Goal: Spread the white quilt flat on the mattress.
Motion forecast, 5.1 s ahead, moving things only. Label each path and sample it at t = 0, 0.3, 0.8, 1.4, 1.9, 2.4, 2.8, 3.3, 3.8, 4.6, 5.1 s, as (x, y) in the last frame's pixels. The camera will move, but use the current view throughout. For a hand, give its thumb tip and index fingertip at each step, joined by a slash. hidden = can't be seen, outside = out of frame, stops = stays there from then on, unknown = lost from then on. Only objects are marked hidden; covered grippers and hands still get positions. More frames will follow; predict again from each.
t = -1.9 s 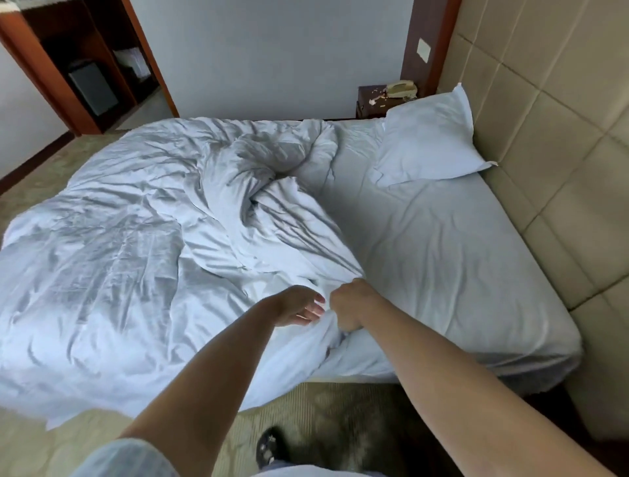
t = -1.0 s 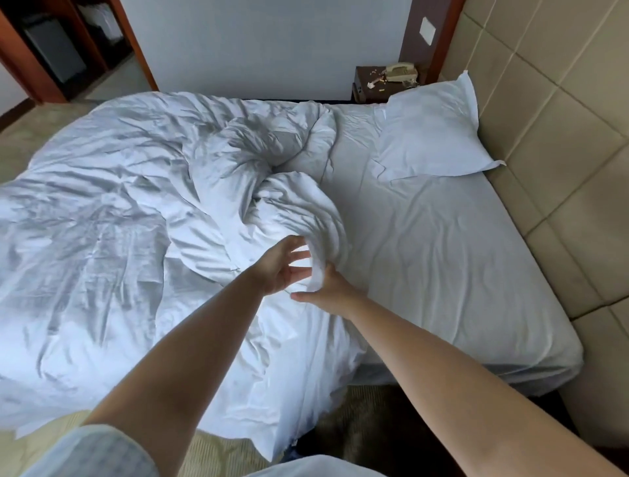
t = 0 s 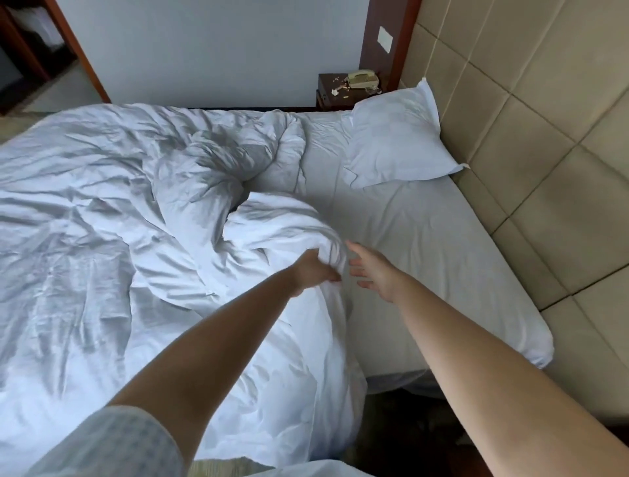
white quilt: (157, 251) (152, 252) (161, 235) (186, 224) (265, 202) (353, 180) (399, 193) (195, 234) stops
left hand: (340, 279)/(340, 270) (318, 301)/(339, 280) (302, 243)/(303, 240) (356, 249)/(358, 248) (381, 221)/(375, 181) (520, 175)/(520, 179) (604, 209)/(606, 201) (485, 241)/(499, 237) (408, 255)/(424, 247) (170, 351)/(182, 330) outside
right hand: (345, 241)/(344, 251) (327, 254)/(335, 257) (327, 280)/(327, 284) (367, 223)/(368, 228) (421, 191)/(419, 190) (565, 164)/(571, 166) outside (544, 260)/(559, 266) (466, 275)/(483, 273) (226, 327)/(235, 304) outside

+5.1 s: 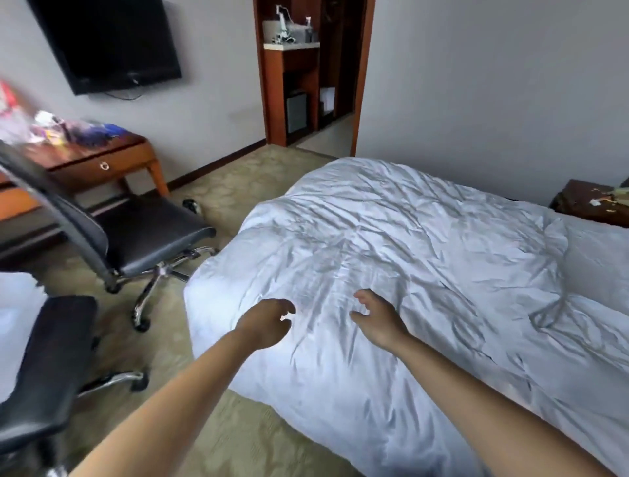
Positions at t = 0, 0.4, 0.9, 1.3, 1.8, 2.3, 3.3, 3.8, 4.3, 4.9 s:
left hand: (289, 319)/(295, 310) (212, 270)/(220, 264) (191, 203)/(198, 206) (190, 177)/(200, 180) (225, 169)/(233, 173) (274, 141)/(279, 145) (356, 116)/(360, 120) (388, 114)/(391, 119) (428, 118)/(429, 122) (500, 131)/(501, 137)
right hand: (352, 312)/(354, 297) (268, 261)/(274, 250) (231, 204)/(240, 198) (213, 191)/(225, 190) (238, 180)/(248, 182) (287, 152)/(296, 153) (362, 125)/(368, 128) (387, 122)/(392, 127) (421, 125)/(426, 129) (489, 139)/(494, 144)

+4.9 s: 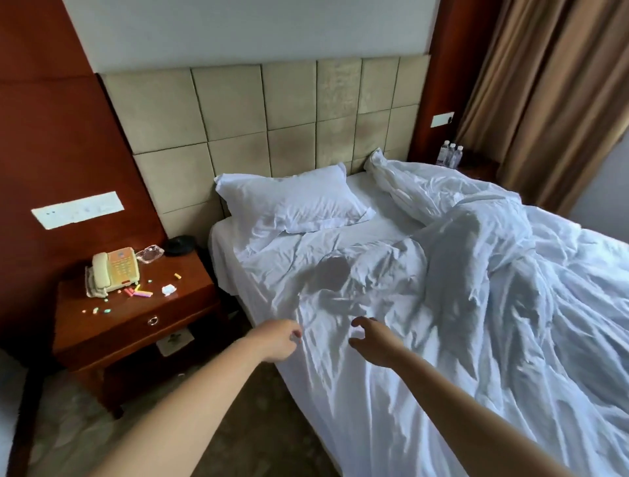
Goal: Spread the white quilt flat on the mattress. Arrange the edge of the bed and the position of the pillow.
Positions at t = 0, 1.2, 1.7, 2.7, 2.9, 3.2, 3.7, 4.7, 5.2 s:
white quilt: (501, 315) (523, 317) (527, 326) (452, 316) (454, 316) (458, 308) (483, 333) (456, 344) (423, 328)
left hand: (296, 337)/(302, 331) (348, 245)/(353, 243) (347, 238)/(350, 237) (246, 249)/(253, 253) (259, 247)/(266, 251) (285, 244)/(285, 250) (310, 268)/(304, 275) (219, 249)/(233, 244) (181, 229)/(194, 226)
right hand: (350, 338)/(353, 321) (362, 253)/(386, 255) (338, 259)/(367, 255) (270, 265)/(279, 258) (278, 271)/(283, 271) (277, 276)/(277, 278) (294, 277)/(285, 277) (227, 297)/(239, 295) (174, 290)/(202, 288)

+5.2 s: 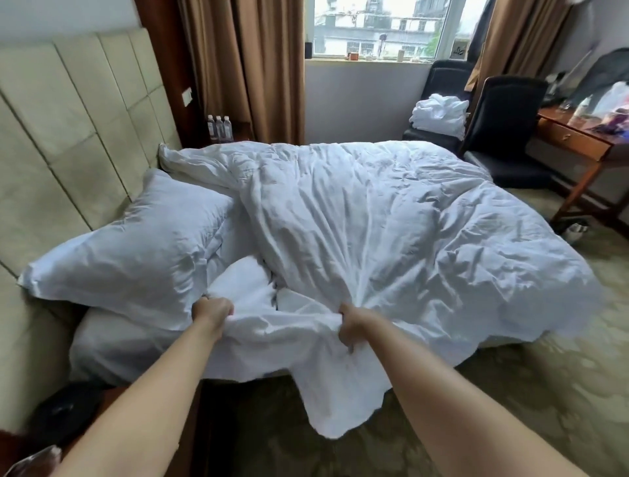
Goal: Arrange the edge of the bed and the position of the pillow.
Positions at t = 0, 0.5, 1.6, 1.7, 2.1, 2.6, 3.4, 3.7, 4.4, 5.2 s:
white quilt: (383, 231) (361, 239) (347, 239) (348, 239) (348, 242) (345, 243) (334, 238) (337, 218) (342, 198) (341, 190)
left hand: (229, 315)/(222, 304) (262, 284)/(264, 286) (262, 341)/(270, 333) (254, 353)/(265, 344) (214, 339)/(221, 347) (248, 314)/(245, 294) (217, 294)/(231, 306) (240, 249)/(259, 268) (294, 270)/(297, 258) (252, 214)/(260, 225)
right hand: (345, 337)/(344, 316) (252, 335)/(269, 303) (254, 299)/(264, 311) (270, 314)/(272, 309) (279, 306)/(272, 306) (275, 282)/(282, 294) (272, 292)/(265, 291) (267, 303)/(258, 304) (274, 255)/(290, 238) (274, 231)/(272, 232)

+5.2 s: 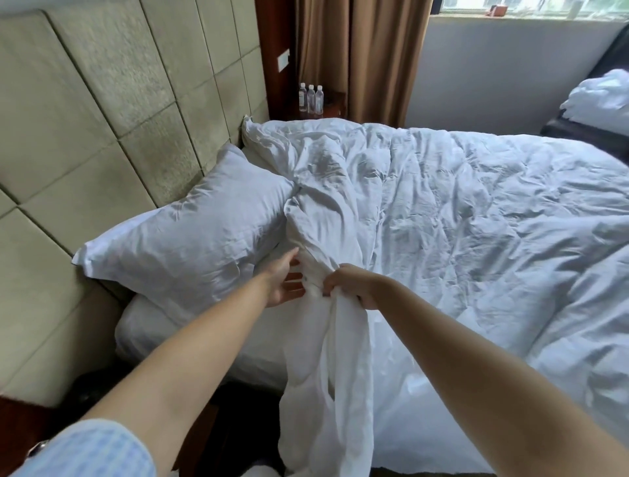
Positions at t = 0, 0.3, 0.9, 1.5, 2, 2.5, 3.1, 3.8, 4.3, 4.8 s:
white quilt: (442, 246) (426, 224) (434, 202) (413, 201) (301, 184) (266, 206) (273, 206) (408, 248) stops
left hand: (302, 249)/(310, 265) (306, 224)/(312, 242) (358, 167)/(363, 160) (274, 179)/(281, 178) (152, 96)/(160, 94) (137, 264)/(164, 251) (125, 221)/(126, 222) (160, 230)/(159, 218) (186, 235)/(191, 231) (254, 251)/(262, 239)
right hand: (322, 295)/(321, 287) (318, 284)/(308, 281) (329, 242)/(325, 235) (284, 245)/(282, 237) (157, 185)/(163, 179) (167, 223)/(177, 217) (155, 191)/(167, 189) (182, 220)/(201, 212) (216, 238)/(233, 224) (299, 265)/(314, 244)

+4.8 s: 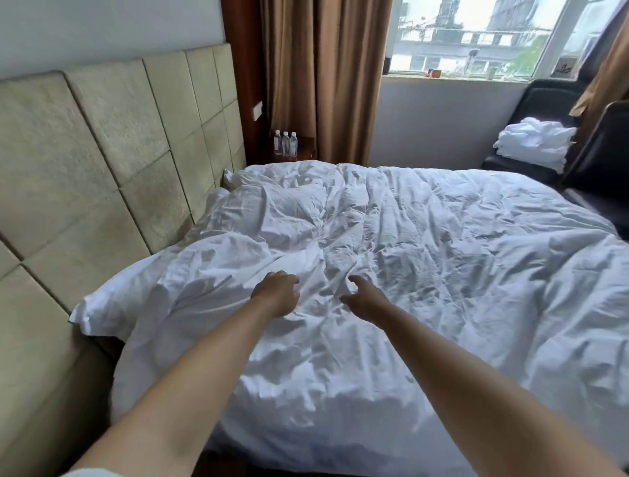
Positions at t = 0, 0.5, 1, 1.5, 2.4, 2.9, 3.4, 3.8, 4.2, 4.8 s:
left hand: (294, 289)/(297, 276) (446, 371)/(438, 352) (592, 383)/(586, 371) outside outside outside outside outside outside (610, 171)/(597, 171)
right hand: (342, 297)/(349, 277) (500, 386)/(496, 356) outside outside outside outside outside outside outside (619, 162)/(603, 160)

